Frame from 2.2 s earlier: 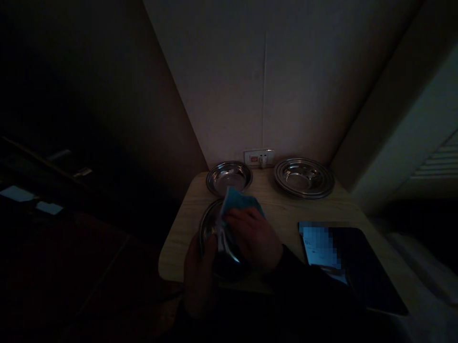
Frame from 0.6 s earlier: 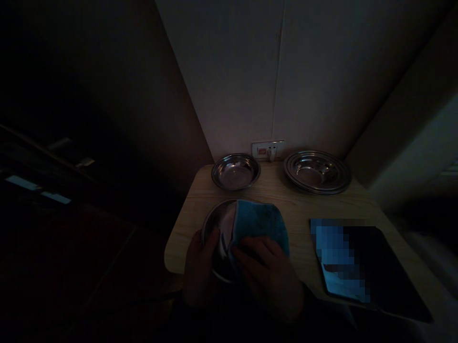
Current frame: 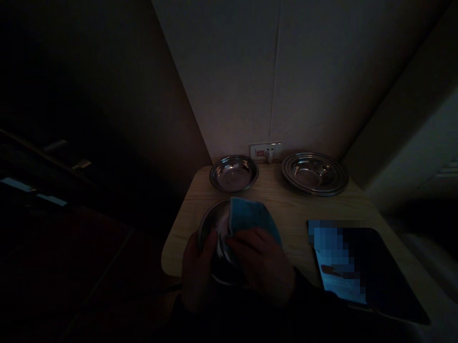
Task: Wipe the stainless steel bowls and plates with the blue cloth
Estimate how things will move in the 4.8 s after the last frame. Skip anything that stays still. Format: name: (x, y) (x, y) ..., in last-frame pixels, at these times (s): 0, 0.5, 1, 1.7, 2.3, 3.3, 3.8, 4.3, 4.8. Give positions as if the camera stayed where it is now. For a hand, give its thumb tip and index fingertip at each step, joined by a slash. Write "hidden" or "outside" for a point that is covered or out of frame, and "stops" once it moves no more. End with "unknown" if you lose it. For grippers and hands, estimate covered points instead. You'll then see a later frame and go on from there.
blue cloth: (253, 223) (251, 224) (250, 223) (250, 210) (251, 211) (258, 218) (262, 230) (260, 215) (267, 211)
left hand: (215, 227)/(213, 226) (216, 229)/(214, 227) (217, 228)/(214, 226) (219, 228)/(217, 226) (218, 229)/(215, 226) (216, 233)/(211, 231) (219, 236)/(212, 233) (220, 231)/(214, 226) (221, 233)/(215, 229)
right hand: (234, 239)/(223, 233) (233, 237)/(223, 231) (235, 236)/(225, 228) (236, 234)/(227, 227) (253, 205)/(245, 201) (251, 248)/(240, 242) (241, 246)/(229, 235) (242, 232)/(236, 226) (235, 230)/(228, 230)

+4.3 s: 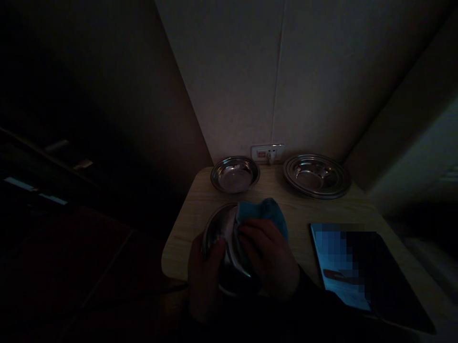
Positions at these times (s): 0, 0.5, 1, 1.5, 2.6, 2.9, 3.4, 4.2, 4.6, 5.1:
stainless steel bowl: (232, 250) (233, 246) (235, 247) (237, 244) (247, 254) (247, 264) (244, 257) (235, 254) (236, 256) (228, 242)
blue cloth: (263, 219) (271, 215) (274, 213) (273, 205) (262, 197) (256, 209) (254, 210) (277, 226) (276, 227) (272, 225)
left hand: (222, 234)/(216, 229) (223, 237)/(217, 232) (221, 236)/(216, 232) (225, 239)/(218, 231) (243, 257)/(227, 237) (248, 261)/(231, 237) (235, 254)/(222, 237) (215, 245)/(219, 236) (212, 238)/(217, 234) (212, 237)/(205, 222)
right hand: (245, 236)/(239, 229) (238, 234)/(231, 234) (240, 236)/(233, 238) (239, 230)/(231, 232) (244, 228)/(238, 235) (246, 233)/(240, 242) (240, 233)/(232, 239) (265, 243)/(256, 235) (265, 248)/(256, 240) (255, 248)/(247, 241)

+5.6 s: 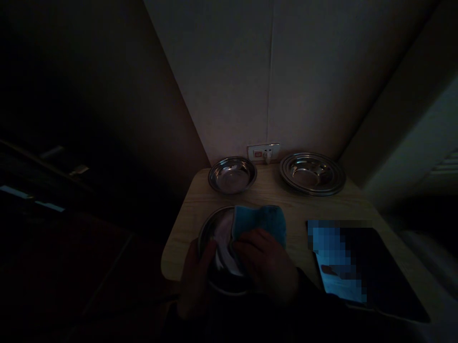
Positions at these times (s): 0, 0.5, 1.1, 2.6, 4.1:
blue cloth: (260, 225) (258, 232) (263, 207) (245, 214) (262, 211)
left hand: (214, 239)/(213, 236) (218, 239)/(214, 239) (221, 239)/(217, 237) (224, 240)/(218, 233) (215, 236)/(215, 231)
right hand: (237, 249)/(230, 247) (234, 239)/(227, 241) (234, 235)/(226, 238) (233, 231)/(228, 236) (238, 228)/(232, 228)

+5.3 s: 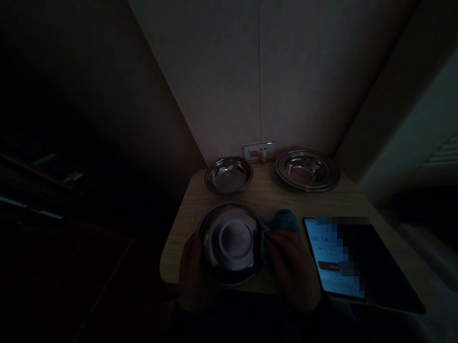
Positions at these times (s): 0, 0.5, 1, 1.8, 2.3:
blue cloth: (280, 229) (278, 233) (280, 238) (266, 233) (264, 230)
right hand: (270, 243)/(263, 235) (262, 255)/(254, 246) (261, 251)/(251, 249) (244, 244)/(235, 244) (236, 244)/(229, 244)

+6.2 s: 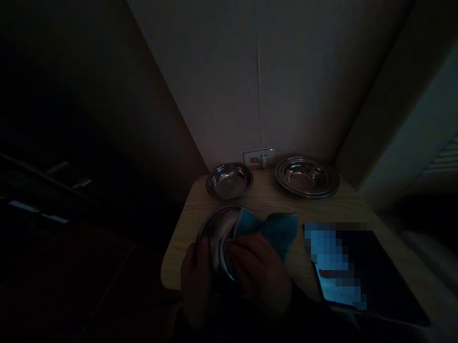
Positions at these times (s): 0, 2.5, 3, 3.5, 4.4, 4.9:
stainless steel bowl: (226, 248) (228, 255) (229, 264) (225, 262) (224, 236) (229, 245)
blue cloth: (268, 232) (237, 208) (237, 212) (223, 213) (255, 231) (227, 229)
left hand: (206, 235)/(213, 240) (175, 242)/(211, 245) (160, 252)/(208, 243) (175, 242)/(205, 258) (184, 238)/(199, 226) (206, 240)/(210, 228)
right hand: (235, 245)/(228, 238) (215, 252)/(204, 234) (214, 275)/(198, 252) (217, 225)/(206, 215) (254, 245)/(244, 216) (204, 251)/(189, 232)

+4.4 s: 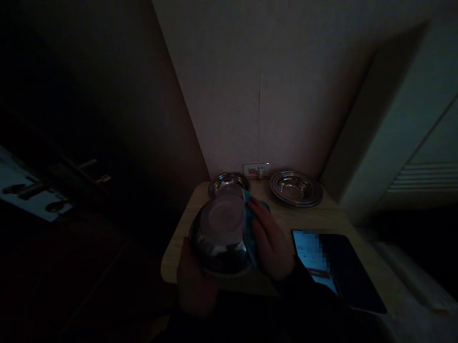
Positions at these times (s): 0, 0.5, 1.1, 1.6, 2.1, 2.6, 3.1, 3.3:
stainless steel bowl: (223, 235) (228, 242) (224, 247) (233, 245) (216, 244) (229, 253) (221, 256) (221, 256)
blue cloth: (251, 227) (231, 223) (249, 237) (273, 251) (274, 237) (278, 237) (270, 261) (263, 281)
left hand: (191, 232)/(203, 225) (210, 235)/(212, 226) (202, 233)/(215, 237) (249, 278)/(245, 285) (230, 273)/(231, 273) (238, 285)/(241, 285) (251, 271)/(235, 238) (245, 264)/(236, 241)
right hand: (250, 238)/(243, 214) (212, 237)/(200, 223) (242, 207)/(232, 201) (270, 220)/(261, 211) (286, 220)/(283, 216) (280, 215)/(284, 213) (273, 215)/(273, 207) (274, 228)/(279, 204)

